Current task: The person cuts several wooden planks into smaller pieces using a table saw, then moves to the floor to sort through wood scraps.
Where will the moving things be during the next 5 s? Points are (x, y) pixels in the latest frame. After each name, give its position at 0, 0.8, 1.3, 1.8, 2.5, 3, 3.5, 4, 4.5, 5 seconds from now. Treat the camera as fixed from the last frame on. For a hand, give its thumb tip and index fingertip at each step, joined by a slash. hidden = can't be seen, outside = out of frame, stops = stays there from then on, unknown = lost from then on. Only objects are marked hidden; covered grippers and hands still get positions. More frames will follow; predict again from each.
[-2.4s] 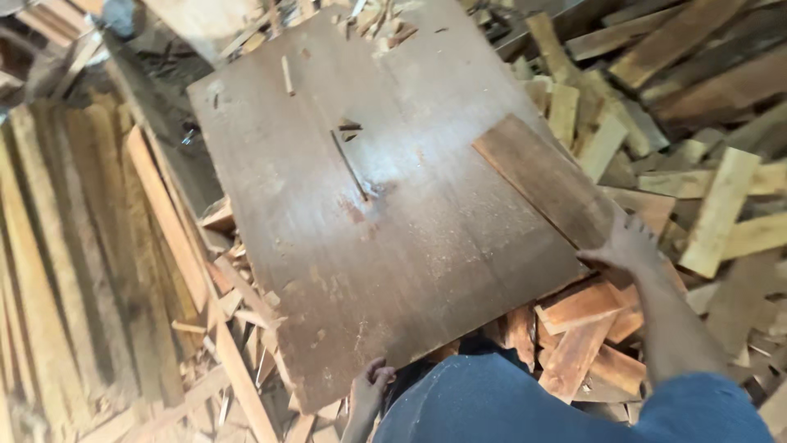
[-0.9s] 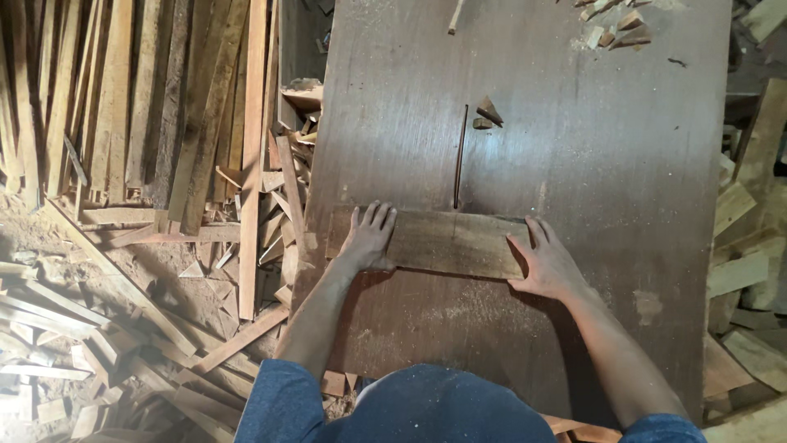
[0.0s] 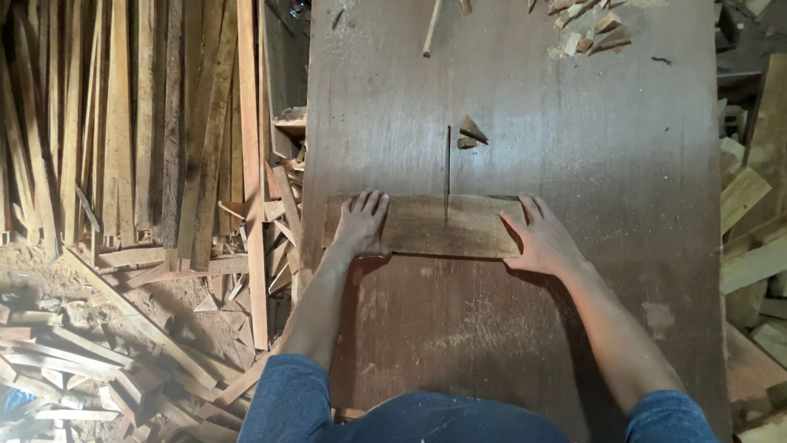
long brown wooden plank: (424, 225) (378, 292) (380, 309) (385, 274) (398, 251) (395, 256) (394, 266) (385, 288) (388, 278) (392, 272)
short wooden board piece: hidden (612, 282) (607, 381) stops
left hand: (387, 257)/(385, 195) (389, 323)/(371, 266) (371, 340)/(364, 281) (366, 298)/(380, 243) (392, 289)/(387, 236) (405, 299)/(387, 249) (411, 306)/(384, 263) (379, 337)/(386, 292) (396, 329)/(393, 282) (412, 317)/(401, 275)
right hand: (509, 262)/(505, 212) (591, 316)/(641, 288) (400, 355)/(396, 351) (417, 289)/(404, 297) (447, 272)/(437, 282) (433, 280)/(423, 299) (432, 293)/(429, 307) (406, 337)/(430, 322) (421, 337)/(437, 309) (437, 328)/(444, 314)

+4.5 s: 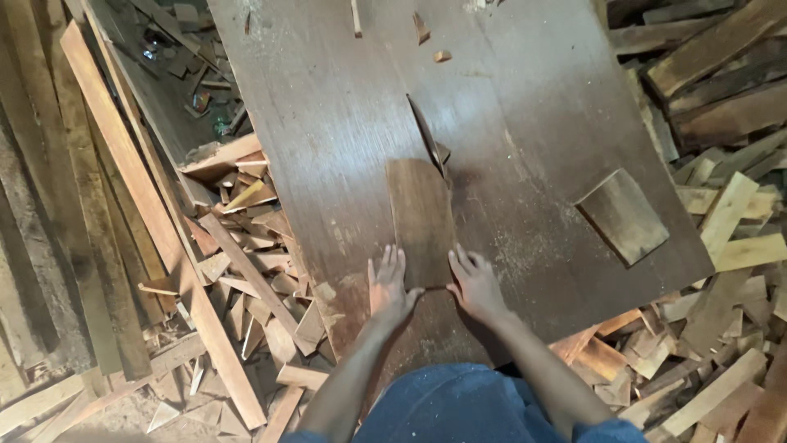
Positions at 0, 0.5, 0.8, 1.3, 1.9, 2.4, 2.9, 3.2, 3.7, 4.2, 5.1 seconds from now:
long brown wooden plank: (422, 224) (420, 213) (418, 223) (485, 243) (497, 114) (575, 106) (603, 141) (585, 129) (597, 128) stops
short wooden board piece: (622, 218) (622, 218) (622, 218) (622, 218) (622, 218) (622, 218) (622, 218) (622, 218) (549, 261) (455, 254) (437, 215)
left hand: (421, 294)/(399, 250) (430, 275)/(404, 239) (423, 279)/(396, 246) (462, 328)/(458, 306) (442, 345)/(432, 332) (458, 348)/(448, 336) (481, 331)/(472, 320) (484, 337)/(473, 323) (489, 343)/(470, 311) (445, 292)/(417, 259) (431, 260)/(401, 228)
right hand: (449, 287)/(454, 251) (460, 270)/(460, 253) (461, 275)/(463, 260) (509, 263)/(507, 256) (520, 127)/(523, 124) (600, 120)/(602, 112) (629, 151)/(638, 138) (614, 148)/(629, 113) (510, 285)/(535, 239) (478, 277)/(464, 259) (458, 246)/(451, 224)

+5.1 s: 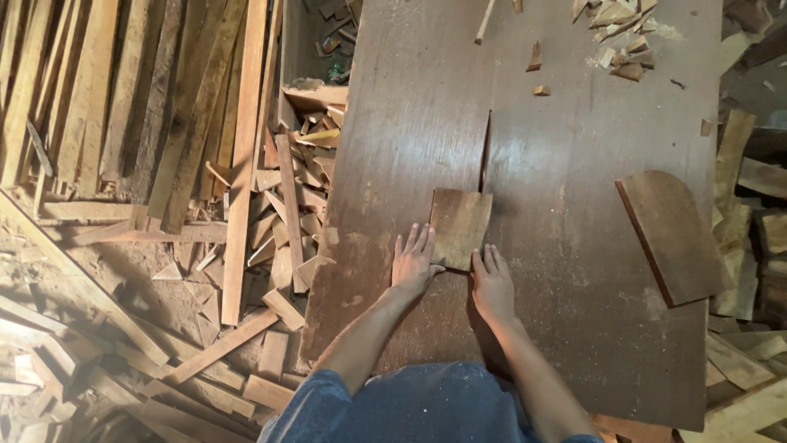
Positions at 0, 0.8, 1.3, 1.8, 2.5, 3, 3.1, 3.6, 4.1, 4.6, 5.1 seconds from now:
short wooden board piece: (460, 229) (458, 177) (454, 167) (450, 267) (485, 278) (540, 176) (570, 156) (489, 267) (467, 247) (474, 223) (473, 175)
thin wood sliver: hidden hidden (496, 163) (496, 163) (496, 163) (515, 128) (550, 50) hidden hidden hidden hidden
left hand: (442, 271)/(431, 229) (437, 220)/(426, 178) (439, 202)/(426, 163) (471, 342)/(460, 303) (435, 299)/(423, 272) (429, 316)/(412, 297) (423, 316)/(407, 296) (445, 264)/(433, 247) (434, 229)/(428, 217) (438, 201)/(433, 189) (438, 154)/(432, 148)
right hand: (473, 273)/(477, 250) (489, 306)/(500, 286) (485, 319)/(498, 298) (462, 302)/(475, 290) (511, 288)/(516, 281) (549, 197)/(555, 194) (576, 179)/(590, 168) (522, 275)/(528, 263) (494, 265)/(490, 265) (499, 241)/(494, 239) (503, 193)/(499, 193)

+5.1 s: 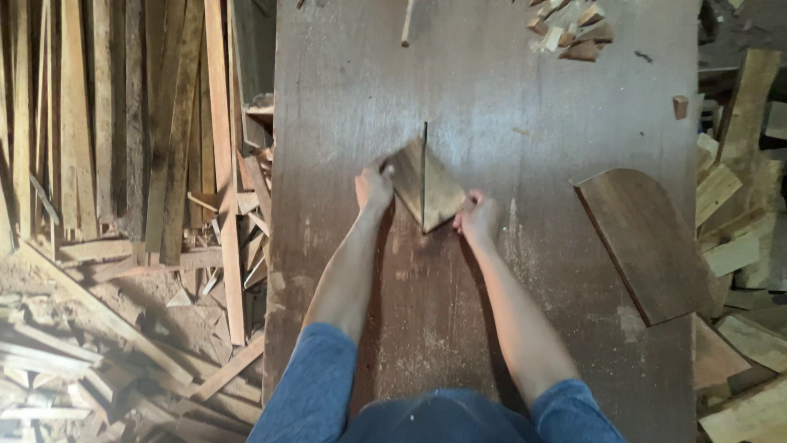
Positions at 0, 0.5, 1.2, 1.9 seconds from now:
short wooden board piece: (423, 185) (458, 248) (436, 250) (436, 235)
dark triangular wood piece: hidden (364, 264) (382, 281) (385, 262)
left hand: (389, 164)/(384, 158) (356, 262)/(346, 241) (369, 289)/(372, 274) (371, 268)/(377, 255)
right hand: (463, 198)/(459, 197) (467, 294)/(472, 286) (457, 269)/(454, 254) (453, 255)/(451, 241)

